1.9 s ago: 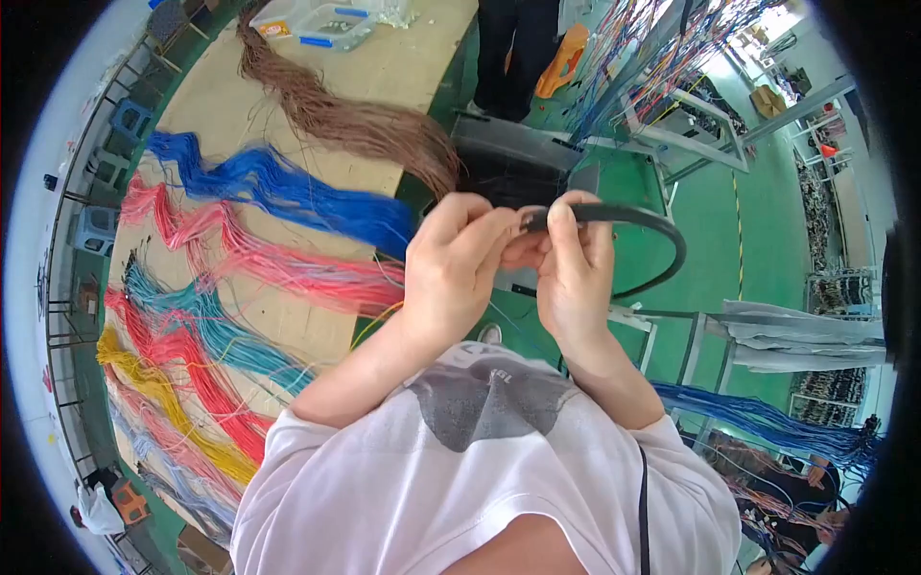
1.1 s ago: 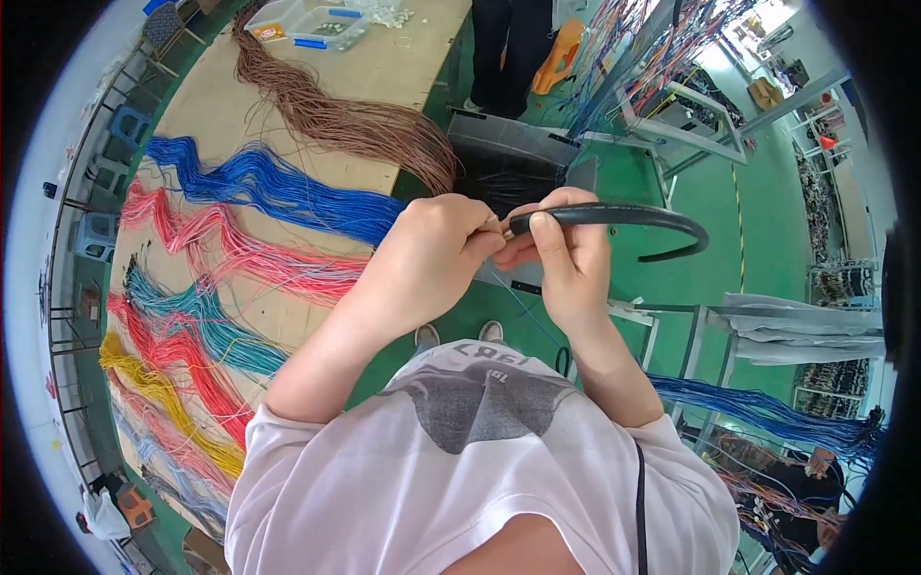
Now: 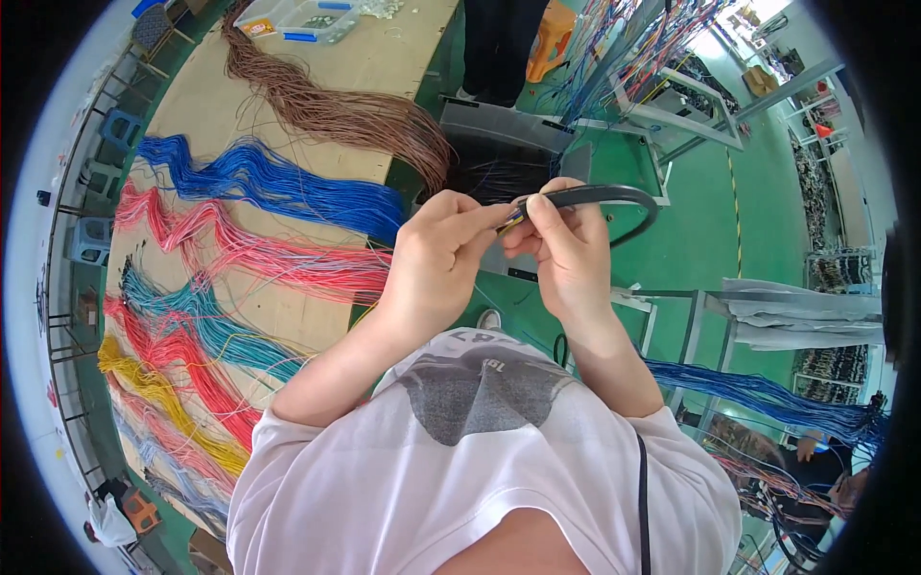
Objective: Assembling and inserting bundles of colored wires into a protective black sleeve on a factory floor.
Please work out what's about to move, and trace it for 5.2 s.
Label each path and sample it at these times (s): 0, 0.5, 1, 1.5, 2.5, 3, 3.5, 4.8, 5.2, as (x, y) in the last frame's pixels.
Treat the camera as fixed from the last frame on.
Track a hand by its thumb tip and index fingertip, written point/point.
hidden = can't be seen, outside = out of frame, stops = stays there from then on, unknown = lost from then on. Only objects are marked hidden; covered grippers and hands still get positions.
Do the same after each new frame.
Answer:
black protective sleeve: (639, 196) (640, 198) (642, 196) (655, 195) (729, 216) (749, 226) (730, 216) (744, 236) (724, 211)
bundle of multicolored wires: (511, 217) (506, 220) (521, 223) (540, 227) (629, 260) (653, 249) (643, 233) (635, 242) (626, 252)
left hand: (485, 236)/(503, 209) (495, 230)/(491, 210) (504, 234)/(498, 232) (526, 241)/(525, 271) (623, 254)/(622, 275) (649, 239)/(650, 267) (637, 232)/(631, 255) (630, 242)/(621, 255) (623, 255)/(621, 261)
right hand: (544, 200)/(541, 191) (538, 210)/(536, 199) (565, 201)/(558, 187) (598, 203)/(581, 197) (710, 202)/(689, 229) (737, 204)/(718, 220) (727, 195)/(711, 215) (737, 215)/(699, 230) (722, 200)/(687, 227)

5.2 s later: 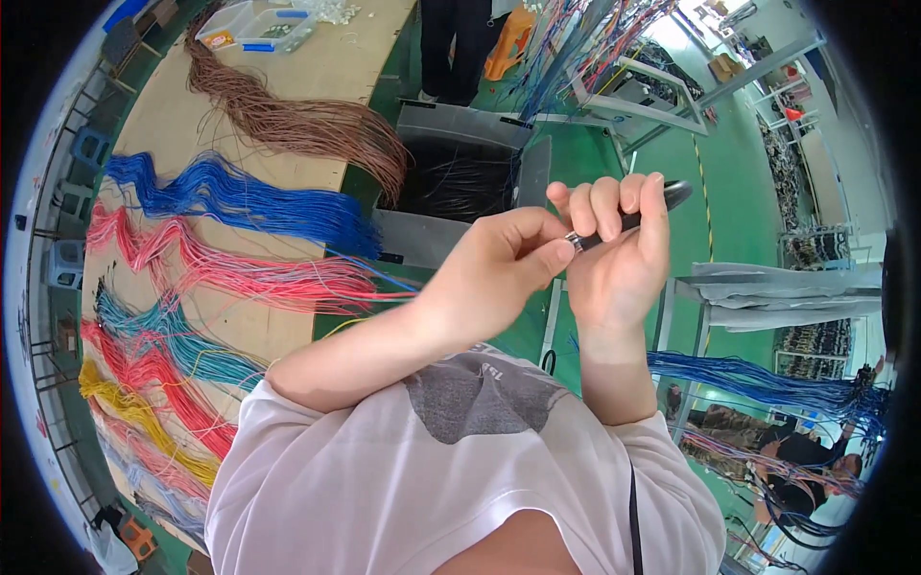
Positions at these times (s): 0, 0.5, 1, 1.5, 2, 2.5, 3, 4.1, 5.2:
black protective sleeve: (676, 191) (693, 216) (692, 218) (665, 214) (703, 176) (691, 211) (704, 230) (684, 198) (690, 164)
bundle of multicolored wires: (573, 241) (421, 277) (574, 251) (542, 263) (574, 267) (582, 238) (589, 204) (580, 241) (455, 308)
left hand: (570, 245)/(569, 252) (562, 259)/(569, 235) (569, 248)/(575, 253) (537, 193)/(566, 241) (573, 251)/(567, 290) (564, 255)/(549, 277) (563, 220)/(565, 200) (565, 261)/(556, 262) (572, 237)/(563, 259)
right hand: (674, 180)/(635, 211) (674, 180)/(651, 239) (680, 195)/(651, 250) (646, 183)/(615, 228) (693, 174)/(671, 222) (675, 174)/(662, 211) (662, 190)/(636, 185) (711, 154)/(691, 191) (658, 176)/(631, 207)

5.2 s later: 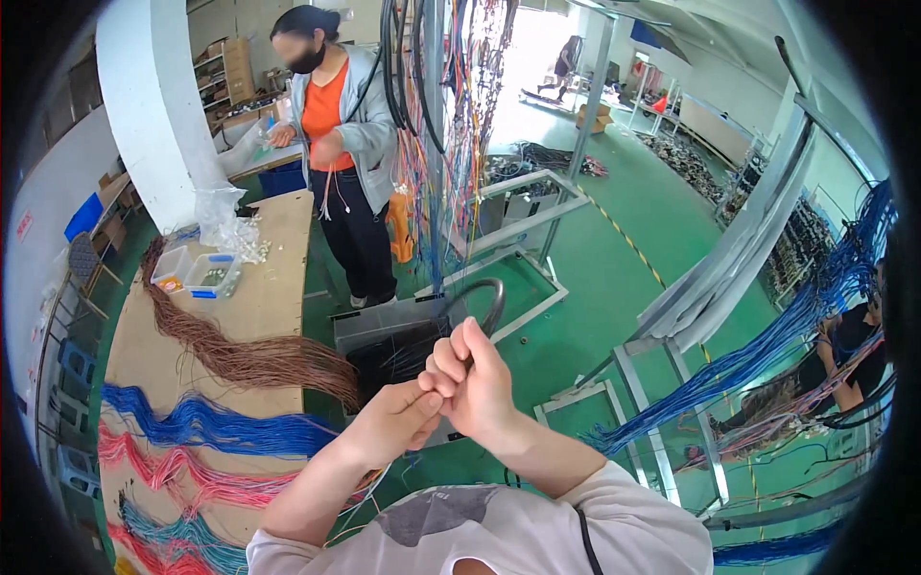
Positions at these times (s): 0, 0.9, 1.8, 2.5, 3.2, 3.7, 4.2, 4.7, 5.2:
black protective sleeve: (497, 289) (666, 299) (569, 321) (542, 309) (643, 284) (617, 300) (593, 300) (526, 221) (533, 296)
bundle of multicolored wires: (377, 474) (529, 357) (424, 477) (464, 407) (548, 352) (529, 346) (443, 457) (653, 413) (652, 417)
left hand: (438, 396)/(445, 413) (482, 424)/(482, 439) (479, 394)/(481, 412) (460, 413)/(460, 429) (503, 369)/(518, 401) (522, 356)/(526, 381) (522, 351)/(531, 381) (497, 343)/(495, 342) (332, 328)/(330, 324)
right hand: (476, 317)/(465, 353) (655, 259)/(639, 282) (521, 317)/(514, 357) (518, 298)/(520, 342) (647, 246)/(641, 290) (588, 266)/(586, 312) (560, 272)/(560, 318) (758, 225)/(748, 256) (762, 267)/(752, 264)

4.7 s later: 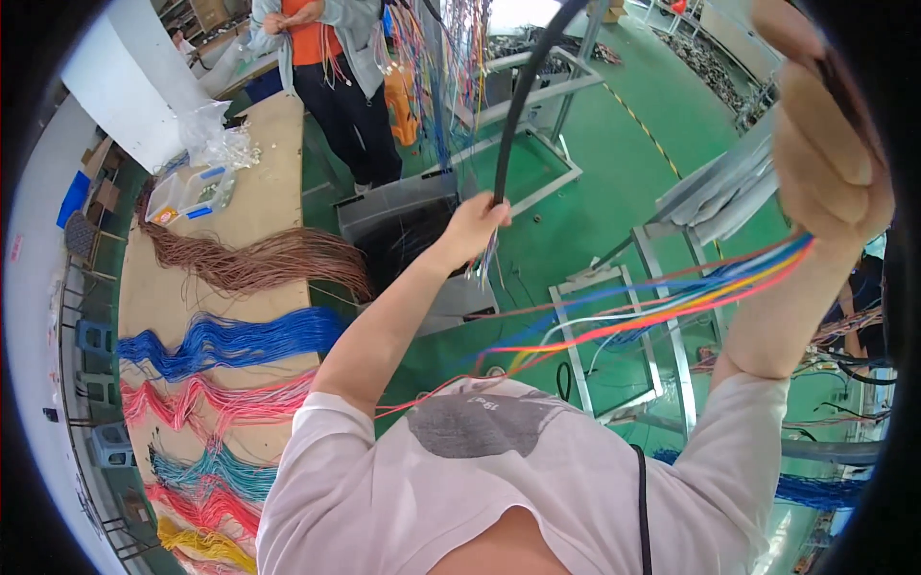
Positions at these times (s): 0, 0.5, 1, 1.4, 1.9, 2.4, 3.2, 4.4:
black protective sleeve: (535, 60) (548, 145) (432, 156) (353, 293) (330, 266) (379, 134) outside outside
bundle of multicolored wires: (691, 292) (696, 300) (579, 286) (475, 256) (407, 223) (363, 218) (547, 3) outside
left hand: (508, 210)/(506, 210) (322, 208)/(321, 205) (473, 229)/(476, 170) (344, 197)/(345, 219) (315, 162)/(315, 188) (316, 193)/(316, 218) outside outside
right hand: (818, 74)/(818, 94) (800, 160)/(788, 155) (428, 213)/(425, 212) (666, 278)/(678, 274) unknown

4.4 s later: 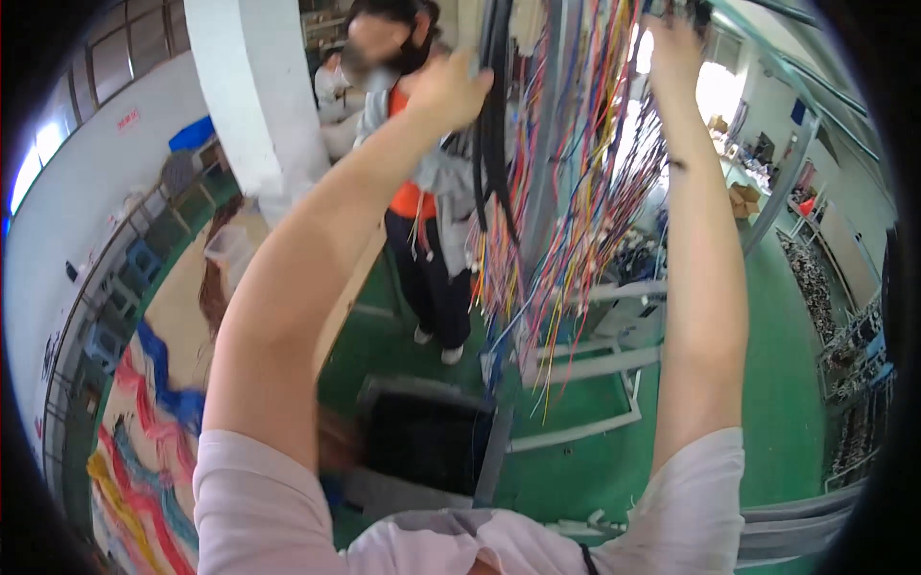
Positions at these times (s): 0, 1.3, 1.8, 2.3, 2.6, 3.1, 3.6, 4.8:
bunch of brown, blue and pink wires: hidden hidden hidden hidden hidden (320, 435) (262, 438) (258, 466)
left hand: (488, 78)/(468, 55) outside outside (264, 568)/(269, 569) (280, 503)/(284, 502) (304, 455)/(300, 445) (287, 510)/(296, 511) (264, 511)/(275, 514)

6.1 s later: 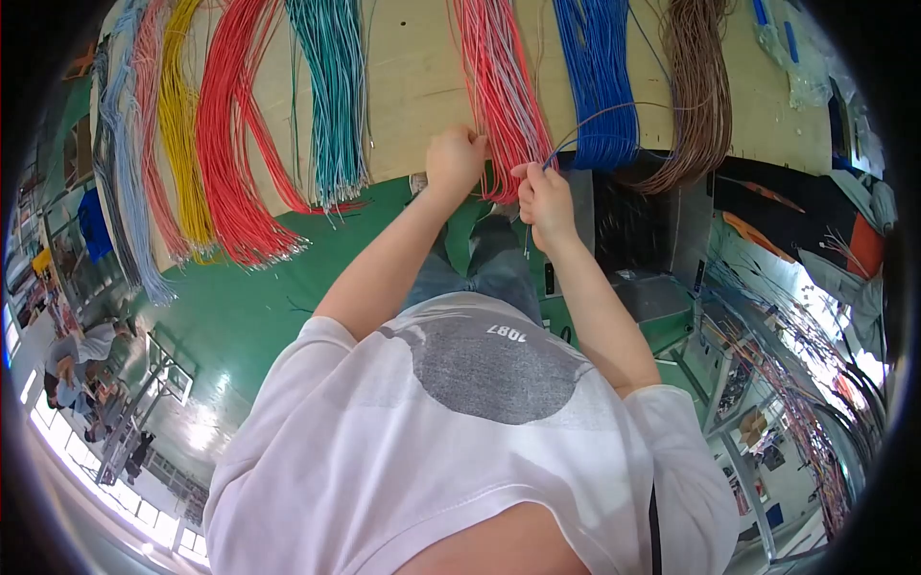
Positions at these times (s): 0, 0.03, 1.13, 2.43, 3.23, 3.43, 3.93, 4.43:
bunch of brown, blue and pink wires: (568, 141) (568, 141) (440, 107) (355, 109) (355, 93) (356, 87) (356, 81) (342, 73)
bunch of red and yellow wires: hidden hidden hidden (255, 138) (213, 157) (185, 170) (194, 168) (175, 226)
left hand: (482, 141)/(468, 147) (482, 139)/(468, 146) (390, 151)/(385, 151) (259, 164)/(258, 167) (210, 166)/(212, 170) (182, 178)/(186, 177) (190, 188)/(192, 190) (176, 235)/(177, 229)
right hand: (536, 162)/(520, 173) (532, 165)/(517, 175) (416, 118)/(407, 134) (340, 121)/(350, 149) (349, 96)/(343, 128) (349, 93)/(344, 123) (350, 87)/(345, 116) (339, 79)/(333, 107)

